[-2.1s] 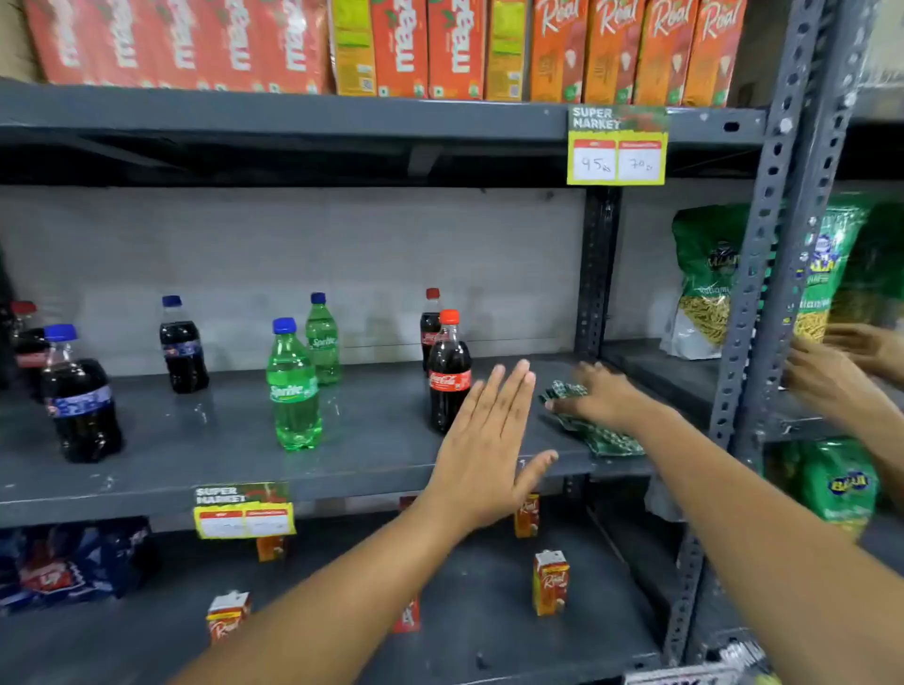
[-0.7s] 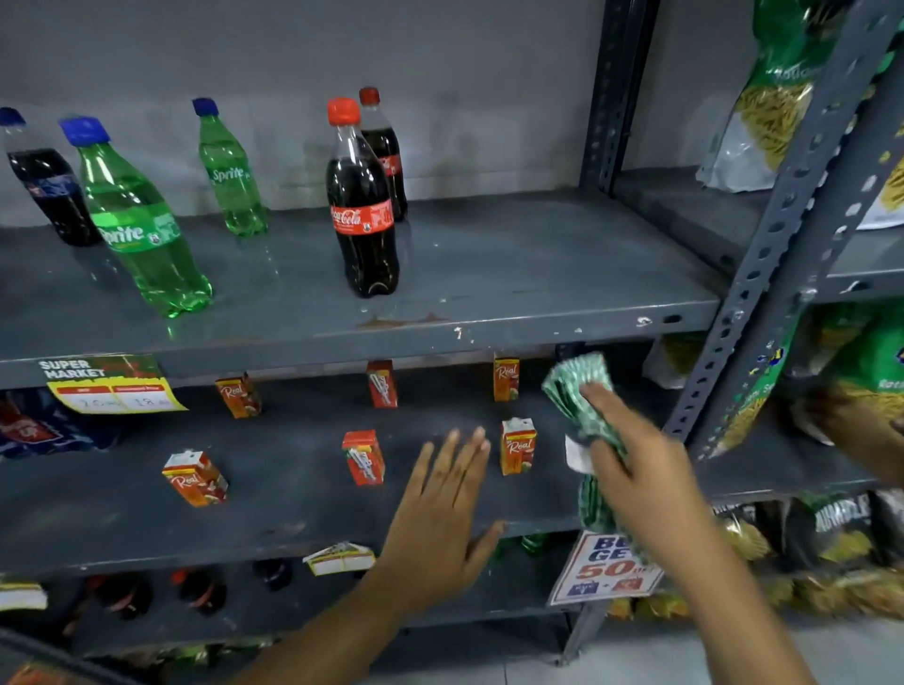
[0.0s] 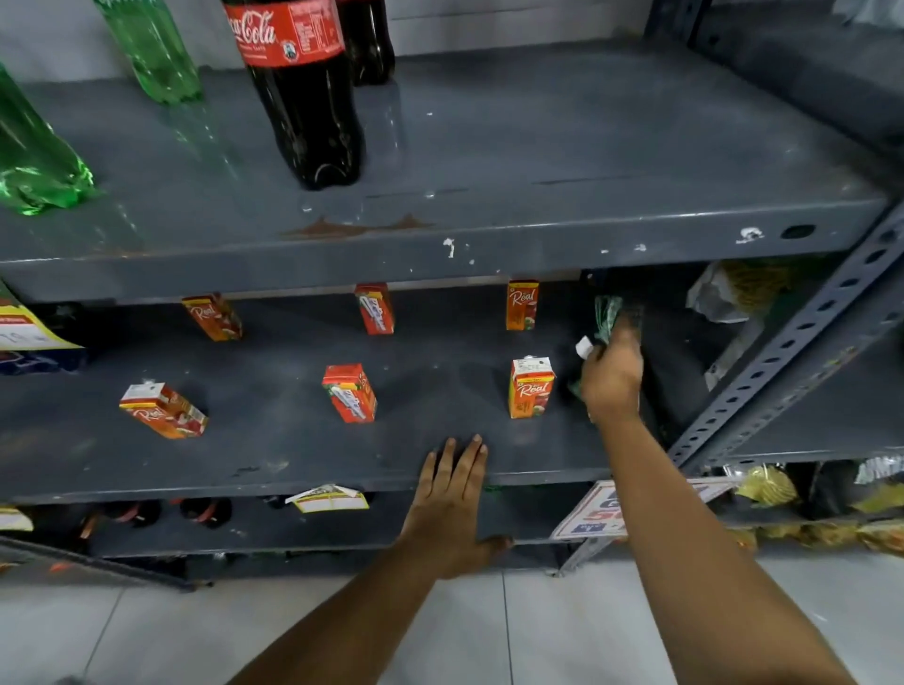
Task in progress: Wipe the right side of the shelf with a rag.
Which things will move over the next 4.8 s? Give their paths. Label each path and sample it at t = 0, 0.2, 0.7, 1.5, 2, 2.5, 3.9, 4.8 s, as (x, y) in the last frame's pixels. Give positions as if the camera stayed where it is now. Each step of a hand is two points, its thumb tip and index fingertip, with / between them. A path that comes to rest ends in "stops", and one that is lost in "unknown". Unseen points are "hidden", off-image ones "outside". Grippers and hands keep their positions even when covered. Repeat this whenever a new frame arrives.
green checkered rag: (605, 332) (606, 376) (551, 461) (531, 466) (512, 425) (482, 471) (450, 497) (383, 523)
left hand: (512, 534)/(482, 442) (525, 569)/(497, 471) (490, 588)/(460, 497) (474, 552)/(445, 481) (475, 565)/(448, 484) (426, 589)/(404, 504) (399, 565)/(379, 507) (308, 587)/(291, 525)
right hand: (603, 351)/(623, 315) (580, 383)/(607, 357) (538, 478)/(530, 442) (539, 504)/(528, 453) (515, 450)/(522, 411) (470, 497)/(482, 464) (426, 511)/(417, 475) (367, 542)/(364, 498)

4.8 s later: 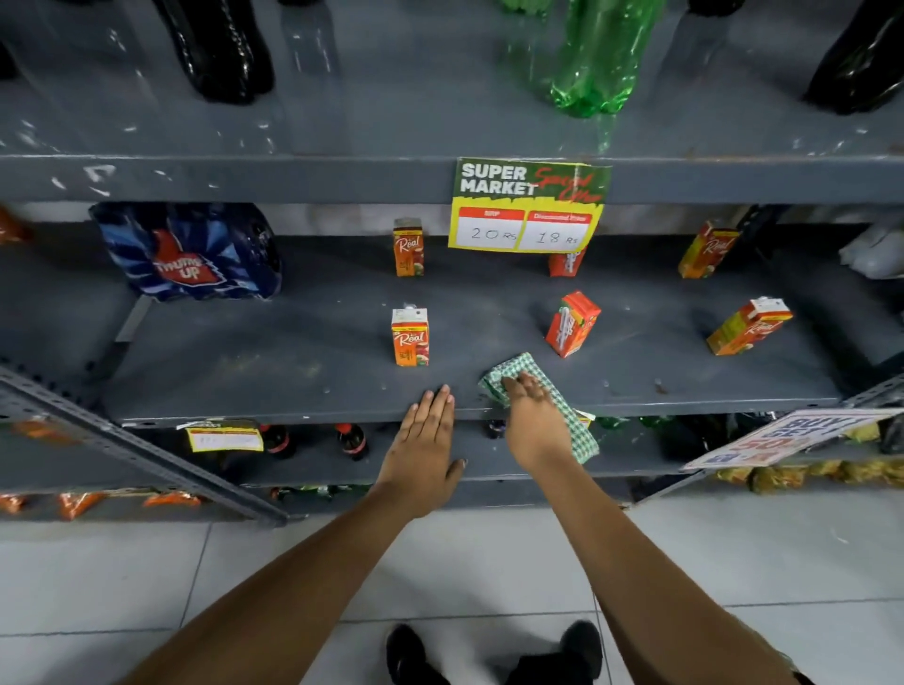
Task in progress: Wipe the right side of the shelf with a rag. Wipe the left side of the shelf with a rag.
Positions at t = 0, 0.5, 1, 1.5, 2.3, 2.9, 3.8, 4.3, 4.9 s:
green checkered rag: (540, 400) (461, 363) (430, 407) (400, 416) (339, 350) (147, 321) (177, 442) (201, 396) (192, 384)
left hand: (465, 451)/(446, 393) (386, 458)/(367, 396) (360, 458)/(346, 392) (345, 465)/(333, 403) (224, 439)/(201, 383) (130, 440)/(110, 394) (125, 445)/(107, 397) (131, 439)/(115, 398) (141, 417)/(133, 372)
right hand: (524, 417)/(514, 372) (478, 389)/(472, 355) (404, 422)/(402, 381) (384, 429)/(363, 395) (325, 367)/(331, 328) (133, 338)/(123, 321) (166, 446)/(163, 435) (180, 418)/(185, 384) (219, 390)/(195, 361)

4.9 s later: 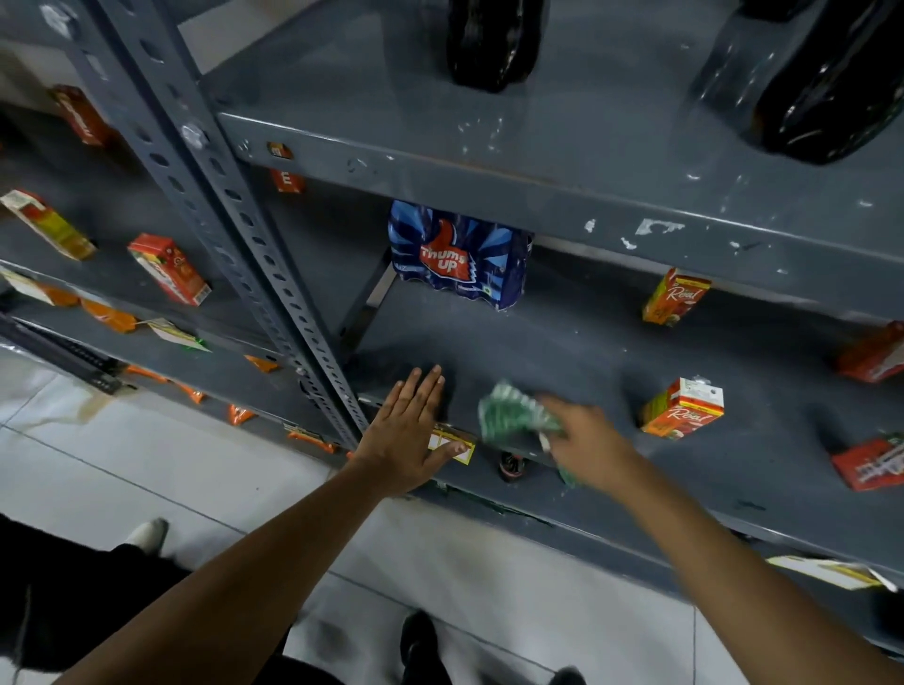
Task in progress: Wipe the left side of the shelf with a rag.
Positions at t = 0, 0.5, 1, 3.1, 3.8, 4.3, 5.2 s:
green checkered rag: (517, 417) (420, 320) (410, 372) (443, 380) (471, 374) (572, 250) (491, 448)
left hand: (462, 439)/(438, 378) (427, 441)/(404, 384) (423, 462)/(404, 407) (437, 295)/(431, 189) (405, 379)/(385, 334) (463, 360)/(446, 311) (451, 400)/(450, 372)
right hand: (549, 434)/(523, 392) (412, 336)/(393, 304) (425, 386)/(380, 376) (428, 395)/(391, 380) (486, 391)/(440, 361) (553, 278)/(536, 243) (525, 479)/(494, 430)

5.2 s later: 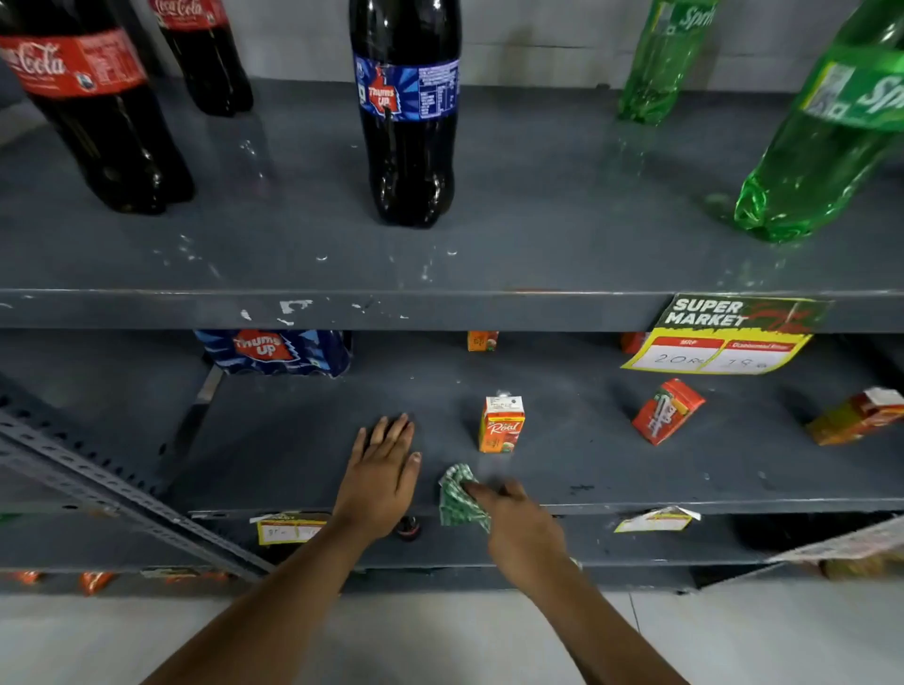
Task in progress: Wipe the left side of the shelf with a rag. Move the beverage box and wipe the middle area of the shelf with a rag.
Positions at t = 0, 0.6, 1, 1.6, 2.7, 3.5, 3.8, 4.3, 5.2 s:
green checkered rag: (463, 497) (585, 463) (750, 448) (695, 367) (745, 527) (814, 565) (826, 430) outside outside
small red juice box: (667, 411) (667, 411) (667, 411) (667, 411) (667, 411) (717, 429) (698, 404) (808, 382) (825, 434)
left hand: (414, 453)/(410, 422) (528, 424)/(520, 395) (577, 421)/(558, 387) (609, 446)/(594, 398) (615, 480)/(585, 445) (752, 473)/(721, 388) (749, 416)/(704, 380) (891, 393)/(823, 353) outside/(814, 420)
right hand: (504, 524)/(463, 476) (625, 501)/(574, 460) (774, 429)/(726, 395) (701, 382)/(678, 350) (808, 527)/(722, 513) (886, 592)/(802, 533) (878, 459)/(836, 405) outside/(890, 459) outside

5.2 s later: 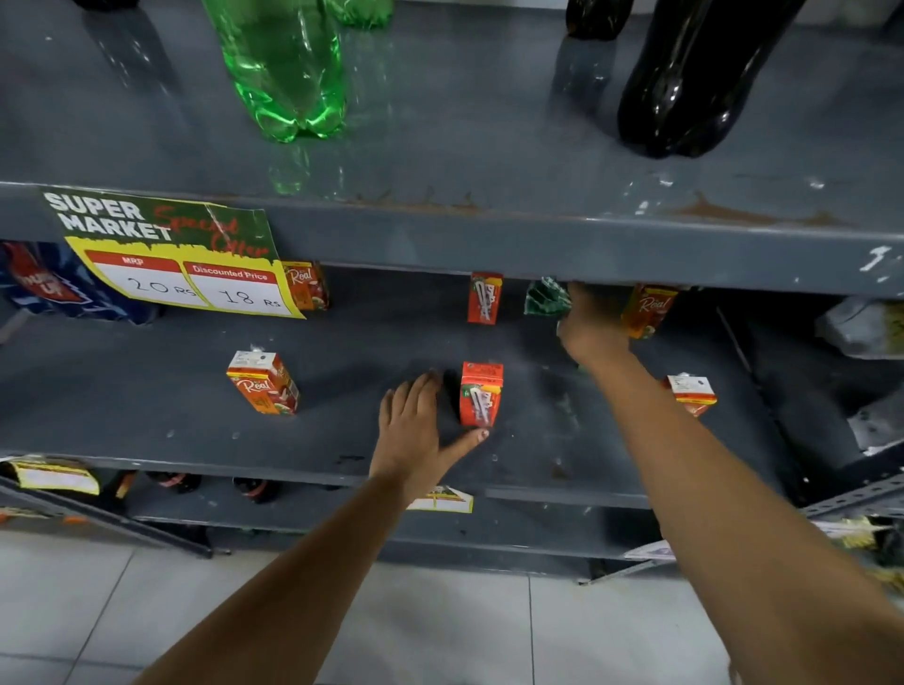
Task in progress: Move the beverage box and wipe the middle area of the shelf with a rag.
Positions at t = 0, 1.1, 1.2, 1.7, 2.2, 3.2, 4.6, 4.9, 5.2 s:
green checkered rag: (551, 299) (489, 428) (515, 391) (550, 379) (550, 407) (545, 490) (568, 459) (744, 503) (734, 326)
left hand: (486, 427)/(437, 376) (442, 440)/(416, 396) (453, 436)/(428, 392) (469, 409)/(453, 371) (475, 410)/(455, 375) (444, 468)/(435, 440) (518, 419)/(499, 378) (591, 427)/(555, 374) (646, 424)/(610, 371)
right hand: (571, 318)/(569, 293) (521, 425)/(475, 418) (536, 385)/(506, 375) (544, 389)/(518, 373) (560, 426)/(504, 406) (592, 506)/(548, 470) (582, 487)/(561, 454) (759, 467)/(744, 467) (763, 329)/(729, 320)

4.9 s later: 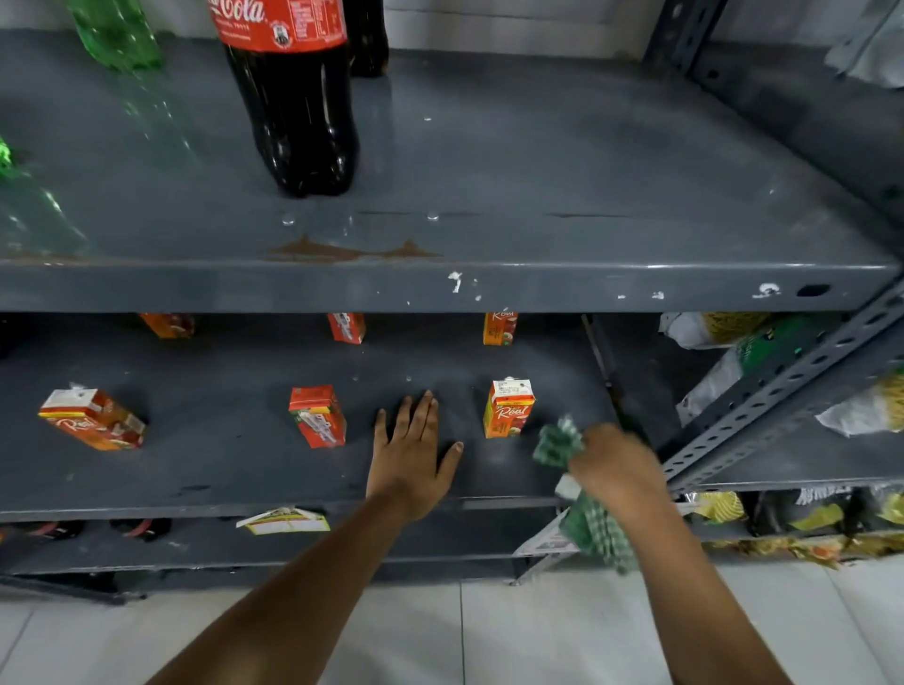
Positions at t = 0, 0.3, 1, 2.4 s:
green checkered rag: (582, 494) (570, 337) (584, 364) (625, 600)
left hand: (456, 441)/(429, 395) (507, 433)/(479, 387) (482, 452)/(455, 412) (537, 529)/(513, 500)
right hand: (589, 459)/(584, 461) (590, 338)/(567, 332) (570, 348)/(573, 357) (632, 579)/(627, 584)

